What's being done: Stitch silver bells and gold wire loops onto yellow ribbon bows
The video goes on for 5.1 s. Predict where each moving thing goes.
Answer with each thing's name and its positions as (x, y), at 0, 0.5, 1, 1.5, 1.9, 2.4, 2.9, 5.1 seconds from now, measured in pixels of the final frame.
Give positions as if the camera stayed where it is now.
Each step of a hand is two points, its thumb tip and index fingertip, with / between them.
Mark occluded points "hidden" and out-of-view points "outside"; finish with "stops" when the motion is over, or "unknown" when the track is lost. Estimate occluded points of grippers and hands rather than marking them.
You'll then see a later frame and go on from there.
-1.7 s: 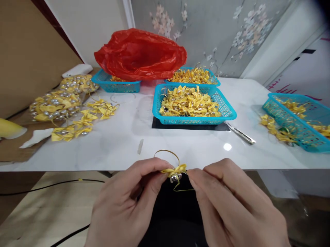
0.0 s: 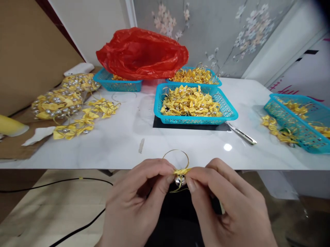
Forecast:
yellow ribbon bow with silver bell and gold loop: (180, 175) (178, 177) (182, 177) (183, 193) (183, 200) (184, 192) (188, 193) (196, 188)
left hand: (166, 174)/(176, 177) (163, 176)/(156, 166) (162, 178)/(159, 168) (178, 178)/(157, 159) (177, 187)/(160, 166) (178, 183)/(182, 196) (180, 196)/(182, 192) (182, 199)/(184, 210)
right hand: (195, 179)/(186, 184) (192, 184)/(179, 181) (195, 181)/(190, 175) (178, 171)/(181, 176) (175, 183)/(177, 182) (198, 149)/(199, 149) (208, 140)/(214, 141) (228, 168)/(223, 161)

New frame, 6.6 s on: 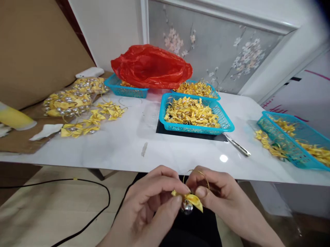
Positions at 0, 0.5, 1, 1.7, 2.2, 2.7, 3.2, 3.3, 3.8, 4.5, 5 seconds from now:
yellow ribbon bow with silver bell and gold loop: (189, 201) (188, 199) (185, 196) (182, 185) (188, 172) (192, 172) (191, 176) (190, 178) (184, 181) (184, 175) (181, 157)
left hand: (182, 198)/(193, 198) (191, 206)/(193, 198) (189, 199)/(188, 192) (189, 196)/(182, 175) (184, 194)/(183, 172) (192, 166)/(185, 173) (193, 176)/(182, 183) (192, 177)/(184, 178) (183, 164)/(178, 169) (196, 167)/(189, 162) (174, 166)/(173, 147)
right hand: (191, 188)/(188, 198) (194, 181)/(194, 193) (193, 180)/(195, 194) (190, 183)/(196, 204) (198, 172)/(198, 190) (202, 169)/(199, 187) (198, 171)/(197, 191) (198, 172)/(198, 192) (194, 175)/(189, 188) (196, 165)/(189, 171) (193, 157)/(192, 161)

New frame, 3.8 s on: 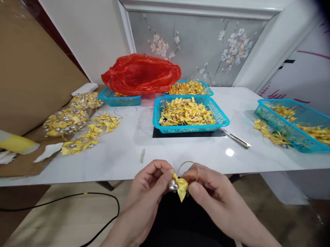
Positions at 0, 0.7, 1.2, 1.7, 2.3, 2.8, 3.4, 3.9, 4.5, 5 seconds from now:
yellow ribbon bow with silver bell and gold loop: (179, 185) (179, 179) (177, 161) (176, 160) (177, 154) (175, 154) (172, 151) (171, 155) (173, 158) (173, 154)
left hand: (176, 169)/(173, 174) (189, 170)/(184, 165) (171, 171)/(168, 151) (170, 163)/(176, 151) (174, 157)/(182, 158) (175, 161)/(180, 164) (176, 153)/(181, 160) (171, 156)/(170, 171) (168, 155)/(170, 168) (172, 160)/(181, 157)
right hand: (187, 178)/(185, 192) (190, 168)/(183, 175) (189, 159)/(188, 163) (185, 157)/(181, 161) (182, 158)/(179, 165) (180, 160)/(175, 166) (185, 164)/(175, 151) (184, 158)/(172, 154) (182, 159)/(172, 157) (181, 159)/(171, 155)

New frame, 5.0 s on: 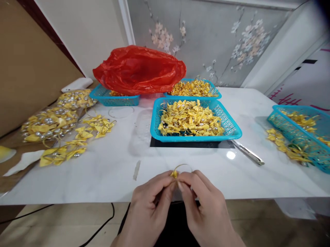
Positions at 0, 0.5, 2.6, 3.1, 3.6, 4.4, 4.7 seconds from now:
yellow ribbon bow with silver bell and gold loop: (175, 176) (172, 172) (174, 191) (172, 193) (176, 178) (181, 179) (178, 177)
silver thread snips: (249, 153) (249, 153) (249, 153) (249, 153) (249, 153) (267, 146) (252, 155)
left hand: (174, 183)/(185, 180) (168, 177)/(175, 178) (178, 190)/(159, 199) (177, 187)/(163, 191) (181, 172)/(165, 177) (183, 181)/(184, 174) (181, 179)/(179, 170)
right hand: (185, 183)/(173, 179) (203, 177)/(200, 184) unknown

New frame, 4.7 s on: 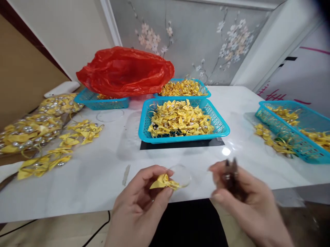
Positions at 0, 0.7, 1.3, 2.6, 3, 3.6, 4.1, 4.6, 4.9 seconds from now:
yellow ribbon bow with silver bell and gold loop: (166, 183) (162, 184) (162, 191) (83, 182) (61, 174) (116, 171) (131, 188) (140, 182) (138, 184)
silver thread snips: (241, 153) (182, 196) (178, 193) (231, 156) stops
left hand: (169, 184)/(167, 175) (164, 186)/(152, 176) (166, 194)/(166, 185) (89, 181)/(93, 178) (64, 171)/(71, 165) (117, 168)/(121, 167) (142, 182)/(144, 189) (139, 169)/(141, 180) (136, 170)/(141, 180)

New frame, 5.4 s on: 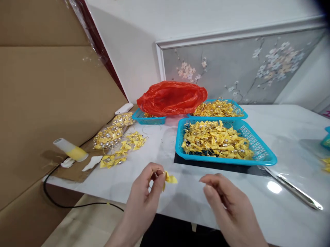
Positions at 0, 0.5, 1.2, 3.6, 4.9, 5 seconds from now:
yellow ribbon bow with silver bell and gold loop: (168, 179) (179, 190) (148, 166) (137, 151) stops
yellow ribbon bow with silver bell and gold loop: hidden hidden hidden (201, 131) outside outside
left hand: (164, 174)/(164, 179) (176, 180)/(177, 188) (148, 160)/(146, 162) (206, 129)/(199, 133) unknown
right hand: (207, 188)/(201, 186) (189, 203)/(178, 204) (221, 190)/(215, 181) (261, 185)/(241, 179) outside outside

